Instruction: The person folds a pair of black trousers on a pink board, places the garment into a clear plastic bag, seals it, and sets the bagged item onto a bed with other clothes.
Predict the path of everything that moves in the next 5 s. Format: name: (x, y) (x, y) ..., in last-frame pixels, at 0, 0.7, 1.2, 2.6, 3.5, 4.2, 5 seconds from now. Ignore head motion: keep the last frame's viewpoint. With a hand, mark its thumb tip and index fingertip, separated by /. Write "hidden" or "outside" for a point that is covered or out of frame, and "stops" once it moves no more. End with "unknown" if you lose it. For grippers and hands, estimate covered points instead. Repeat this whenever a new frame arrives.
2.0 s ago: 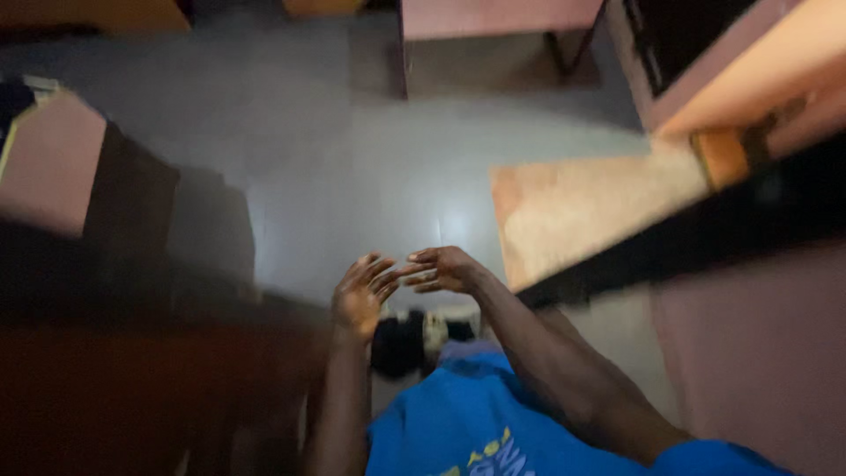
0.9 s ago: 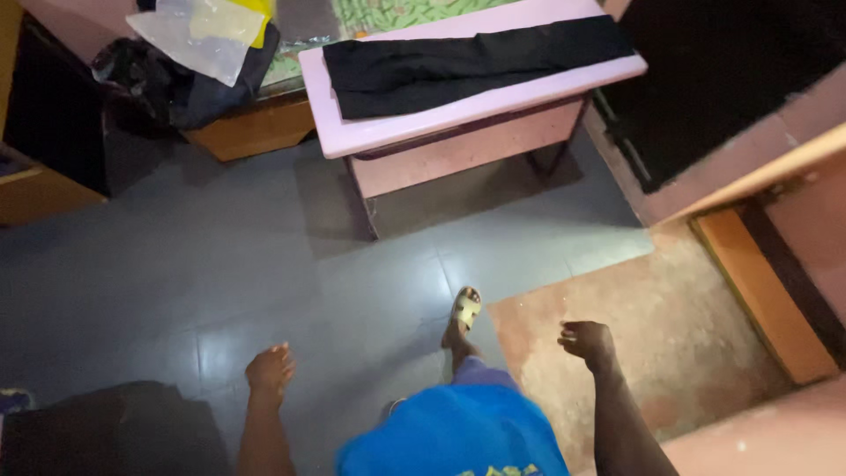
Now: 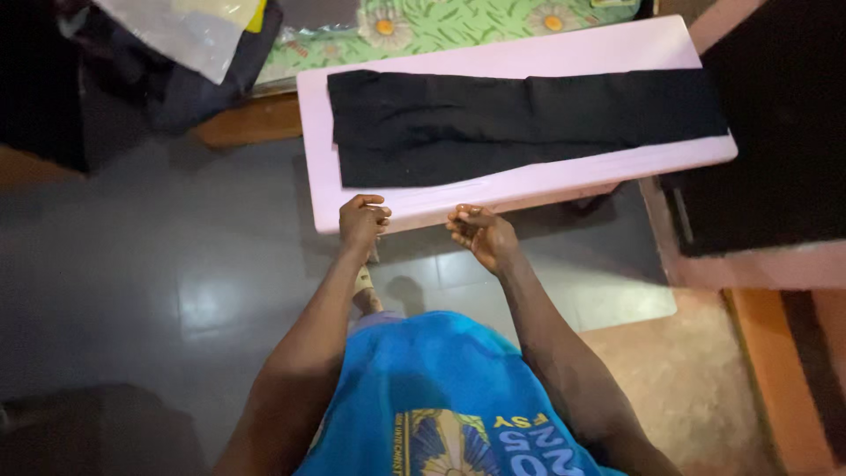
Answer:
black trousers: (516, 119) (503, 119) (502, 119) (500, 110) (501, 93) (496, 94) (508, 95)
left hand: (382, 208)/(381, 198) (390, 171)/(398, 154) (383, 180)/(396, 162) (360, 192)/(367, 179) (376, 92)/(379, 91) (378, 106)/(381, 101) (392, 104)/(396, 97)
right hand: (463, 214)/(458, 210) (414, 190)/(410, 179) (420, 183)/(411, 172) (430, 155)/(432, 150) (383, 87)/(387, 83) (390, 103)/(392, 106) (410, 123)/(403, 115)

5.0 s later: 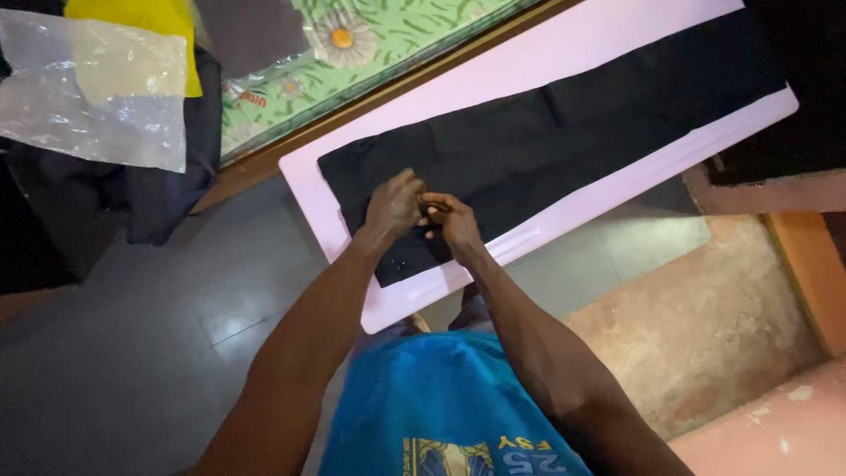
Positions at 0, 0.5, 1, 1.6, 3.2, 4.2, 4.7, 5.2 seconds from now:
left hand: (410, 194)/(413, 186) (406, 206)/(397, 166) (407, 207)/(396, 166) (403, 210)/(397, 171) (389, 281)/(386, 290) (394, 238)/(398, 242) (396, 241)/(400, 245) (410, 232)/(415, 234)
right hand: (436, 209)/(424, 199) (432, 201)/(426, 173) (420, 212)/(422, 188) (426, 202)/(414, 191) (516, 192)/(519, 195) (422, 236)/(408, 232) (567, 146)/(558, 160) (645, 130)/(620, 135)

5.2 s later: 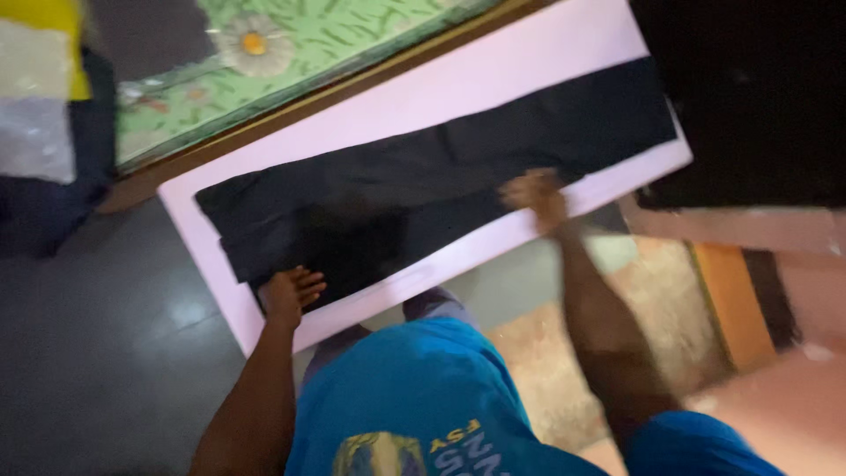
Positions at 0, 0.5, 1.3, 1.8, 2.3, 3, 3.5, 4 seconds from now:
black trousers: (443, 180) (439, 172) (375, 197) (380, 198) (386, 205) (410, 191) (399, 201) (411, 194)
left hand: (299, 266)/(307, 267) (287, 280)/(291, 278) (284, 318)/(284, 325) (280, 323)/(280, 316) (273, 333)/(264, 335) (281, 302)/(256, 309) (253, 321)/(235, 329) (474, 216)/(469, 183)
right hand: (534, 176)/(512, 177) (428, 193)/(426, 198) (227, 254)/(226, 233) (247, 327)/(239, 318) (315, 347)/(296, 337) (326, 276)/(310, 282) (562, 143)/(558, 158) (533, 156)/(526, 149)

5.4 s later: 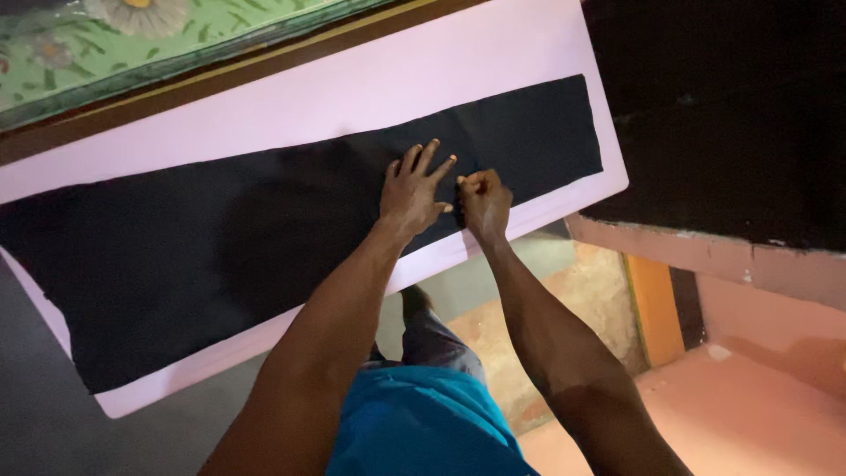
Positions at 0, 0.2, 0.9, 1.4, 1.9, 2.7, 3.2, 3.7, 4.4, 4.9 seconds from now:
left hand: (450, 211)/(452, 157) (448, 213)/(453, 157) (448, 214)/(455, 152) (449, 219)/(466, 151) (449, 215)/(465, 143) (450, 220)/(468, 149) (452, 218)/(468, 149) (453, 217)/(469, 147) (453, 214)/(469, 144) (422, 225)/(373, 180)
right hand: (462, 177)/(468, 185) (461, 176)/(468, 185) (457, 178)/(459, 176) (465, 184)/(455, 178) (472, 181)/(458, 178) (468, 183)/(458, 181) (470, 192)/(462, 194) (469, 179)/(461, 179) (462, 178)/(453, 177) (440, 205)/(433, 188)

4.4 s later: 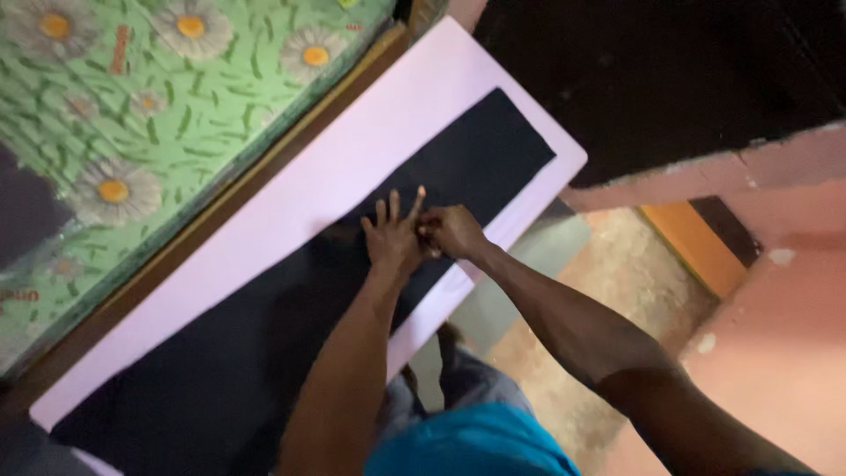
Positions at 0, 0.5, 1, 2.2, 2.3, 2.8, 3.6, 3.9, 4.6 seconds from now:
left hand: (435, 256)/(421, 192) (412, 280)/(352, 261) (411, 278)/(347, 262) (440, 296)/(416, 290) (431, 297)/(410, 292) (397, 326)/(356, 315) (327, 383)/(267, 371) (328, 381)/(271, 367) (306, 371)/(256, 361)
right hand: (430, 222)/(422, 224) (418, 256)/(408, 243) (593, 62)/(599, 77) (472, 171)/(464, 169) (461, 183)/(449, 187) (386, 288)/(378, 298) (295, 363)/(315, 355) (298, 355)/(313, 355) (281, 356)/(299, 347)

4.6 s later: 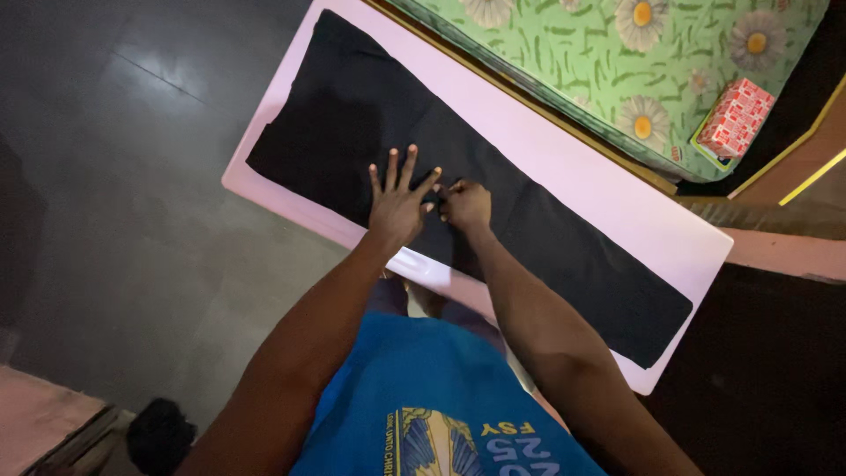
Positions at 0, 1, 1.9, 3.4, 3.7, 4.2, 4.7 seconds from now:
black trousers: (456, 192) (456, 192) (468, 204) (461, 211) stops
left hand: (431, 213)/(436, 170) (370, 170)/(351, 113) (318, 38)/(322, 9) (332, 16)/(327, 9) (333, 18)/(328, 12) (331, 12)/(327, 8) (345, 29)/(346, 18)
right hand: (436, 187)/(445, 200) (381, 143)/(371, 142) (375, 74)/(384, 67) (338, 20)/(346, 33) (338, 11)/(358, 36) (384, 22)/(379, 25) (359, 58)/(377, 50)

